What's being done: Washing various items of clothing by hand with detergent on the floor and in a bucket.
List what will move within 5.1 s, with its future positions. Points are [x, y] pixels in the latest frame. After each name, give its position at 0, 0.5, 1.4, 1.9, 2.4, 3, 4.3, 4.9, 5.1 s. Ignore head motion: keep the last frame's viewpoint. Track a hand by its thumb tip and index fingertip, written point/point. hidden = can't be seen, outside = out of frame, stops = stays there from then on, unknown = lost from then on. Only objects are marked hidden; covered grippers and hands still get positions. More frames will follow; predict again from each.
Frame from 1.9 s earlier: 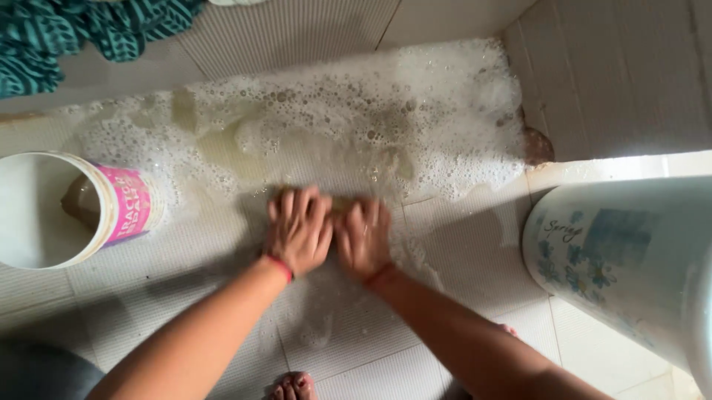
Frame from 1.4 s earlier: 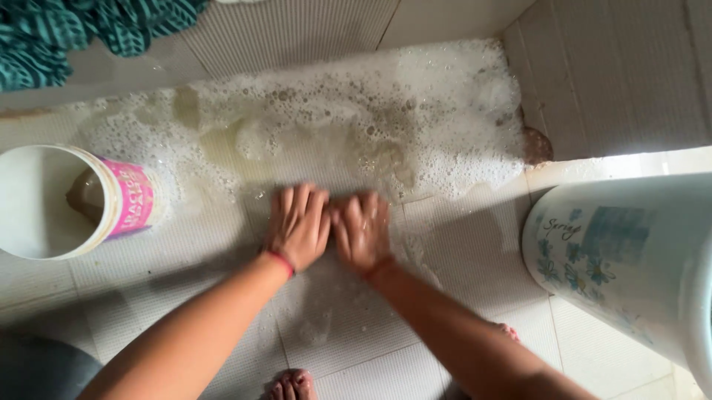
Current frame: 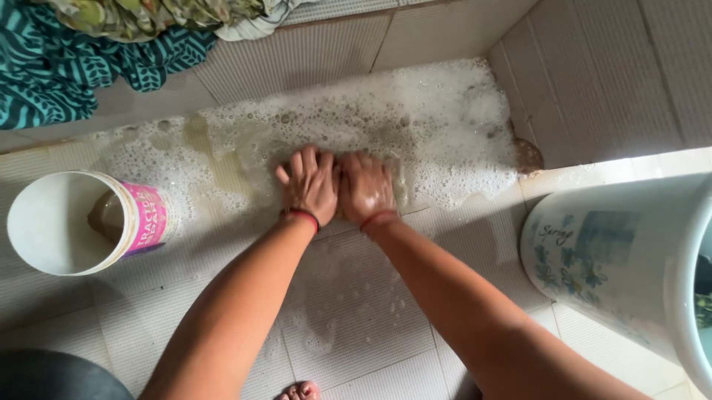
left hand: [336, 174]/[329, 163] [338, 181]/[332, 175] [333, 192]/[327, 181] [344, 200]/[340, 183] [338, 217]/[334, 202] [336, 198]/[332, 179] [340, 211]/[334, 200] [337, 238]/[330, 224] [334, 207]/[326, 197]
right hand: [346, 175]/[346, 167] [344, 180]/[345, 174] [342, 186]/[345, 180] [352, 190]/[353, 181] [343, 204]/[349, 196] [342, 181]/[345, 175] [348, 213]/[350, 200] [345, 240]/[347, 225] [337, 218]/[343, 204]

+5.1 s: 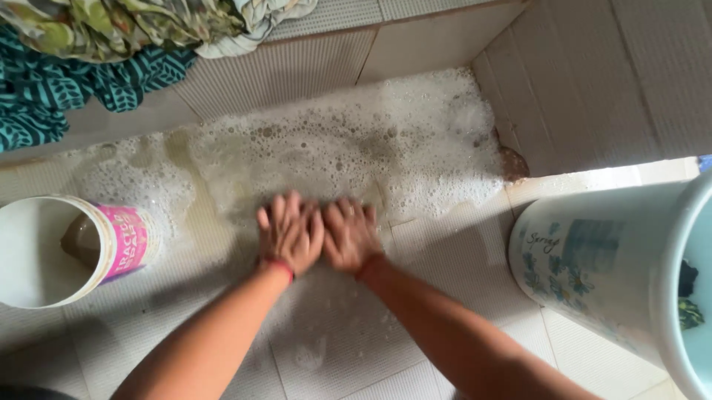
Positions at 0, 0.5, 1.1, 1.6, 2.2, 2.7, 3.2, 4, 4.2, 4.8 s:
mustard yellow cloth: hidden hidden hidden hidden hidden hidden hidden [325, 232] [330, 249] [345, 273]
left hand: [318, 222]/[310, 212] [317, 225]/[312, 212] [314, 218]/[310, 211] [316, 233]/[311, 223] [320, 216]/[313, 198] [320, 238]/[316, 217] [326, 272]/[322, 247] [310, 202]/[307, 173] [327, 260]/[322, 211] [335, 228]/[333, 214]
right hand: [321, 235]/[327, 219] [327, 230]/[324, 217] [322, 215]/[324, 203] [324, 230]/[324, 216] [324, 215]/[326, 202] [327, 231]/[328, 224] [333, 260]/[336, 244] [323, 194]/[327, 176] [327, 262]/[329, 221] [350, 292]/[331, 239]

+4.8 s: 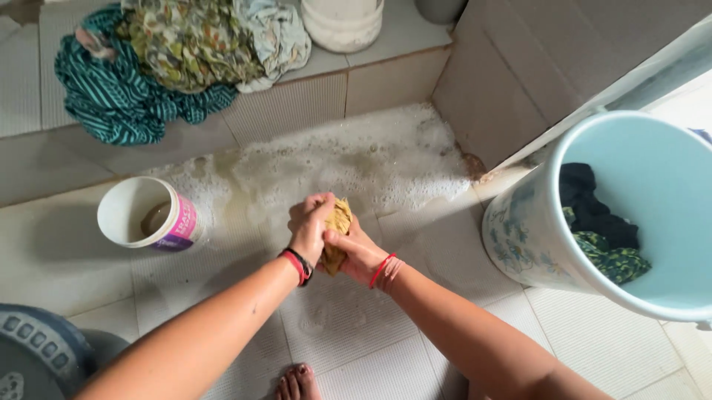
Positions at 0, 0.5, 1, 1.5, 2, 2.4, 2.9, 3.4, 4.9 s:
mustard yellow cloth: [336, 231] [362, 239] [323, 216] [323, 209] [317, 225] hidden hidden hidden [316, 226]
left hand: [328, 198]/[330, 196] [349, 224]/[375, 200] [307, 206]/[310, 198] [307, 221]/[314, 196] [331, 163]/[329, 191] [348, 159]/[331, 197] [345, 191]/[327, 217] [338, 198]/[319, 221] [315, 225]/[326, 205]
right hand: [334, 226]/[325, 206] [337, 249]/[340, 246] [326, 217]/[332, 206] [322, 235]/[327, 227] [318, 256]/[309, 249] [298, 246]/[308, 237] [283, 236]/[292, 227] [281, 247]/[290, 233] [336, 237]/[327, 218]

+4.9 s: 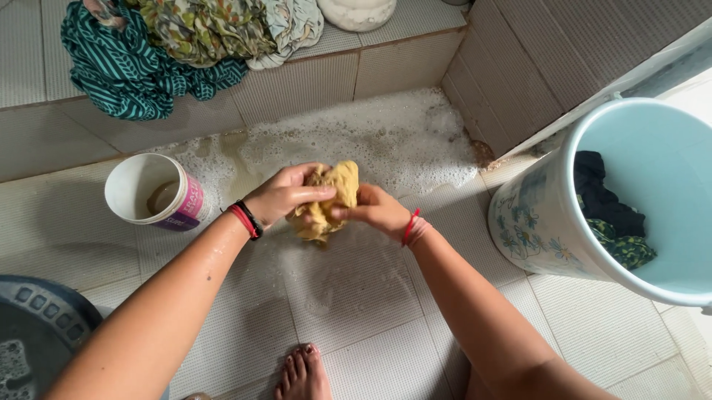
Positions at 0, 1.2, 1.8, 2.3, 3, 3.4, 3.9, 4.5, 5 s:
mustard yellow cloth: [326, 200] [318, 202] [329, 206] [310, 197] [313, 200] [310, 204] [323, 205] [321, 210] [322, 214]
left hand: [325, 197]/[336, 179] [275, 216]/[261, 210] [219, 212]/[246, 198] [291, 242]/[300, 244] [313, 223]/[306, 212] [316, 206]/[324, 215] [221, 194]/[209, 198] [282, 245]/[302, 229] [281, 252]/[280, 244]
right hand: [345, 212]/[335, 194] [400, 171]/[394, 162] [446, 129]/[433, 137] [377, 205]/[397, 201] [377, 202]/[356, 201] [370, 184]/[343, 177] [419, 165]/[418, 170] [420, 177]/[420, 168] [430, 184]/[441, 178]

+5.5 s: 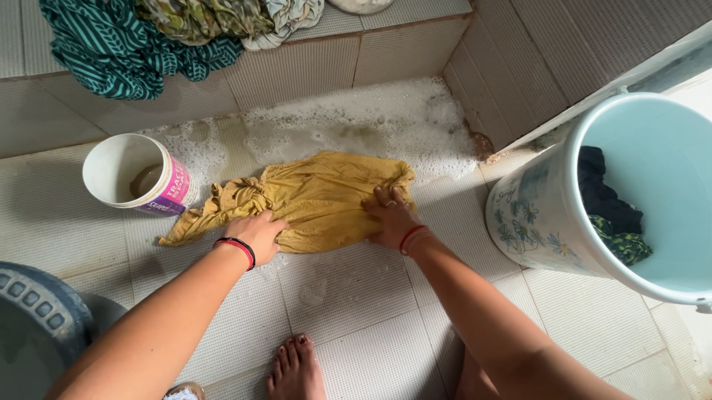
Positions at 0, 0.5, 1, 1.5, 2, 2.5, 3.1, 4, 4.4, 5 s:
mustard yellow cloth: [314, 202] [315, 203] [316, 203] [296, 247] [296, 247] [296, 247] [296, 247] [296, 247] [296, 247] [316, 192]
small white tub with pink label: [136, 174] [136, 174] [136, 174] [188, 152] [334, 197] [326, 165] outside outside outside [301, 281]
left hand: [277, 248]/[284, 228] [280, 234]/[279, 225] [236, 197]/[200, 165] [214, 186]/[216, 184] [288, 155]/[302, 172] [264, 154]/[288, 159] outside outside [67, 394]/outside [357, 266]/[333, 253]
right hand: [363, 235]/[362, 199] [362, 226]/[365, 211] [278, 227]/[272, 211] [301, 201]/[300, 192] [362, 174]/[336, 175] [352, 159]/[328, 168] outside outside [188, 211]/[173, 206] [327, 192]/[322, 211]

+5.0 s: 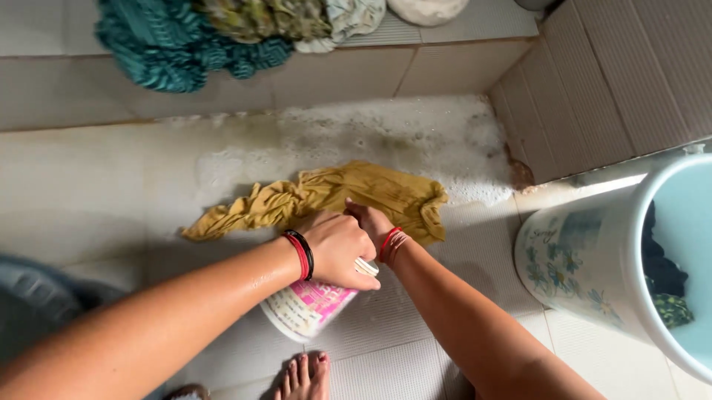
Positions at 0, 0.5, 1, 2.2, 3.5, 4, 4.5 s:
mustard yellow cloth: [334, 194] [349, 214] [343, 192] [322, 222] [376, 208] [393, 209] hidden
small white tub with pink label: [314, 298] [271, 160] [195, 148] stops
left hand: [372, 286]/[348, 268] [290, 210]/[281, 191] [293, 184]/[290, 154] [376, 218]/[371, 208] [382, 172]/[369, 159] [391, 174]/[379, 158] [403, 182]/[398, 173]
right hand: [345, 195]/[338, 215] [339, 251]/[352, 211] [375, 198]/[385, 181] [378, 213]/[374, 208] [385, 181]/[389, 173] [398, 182]/[400, 175] [411, 191]/[412, 177]

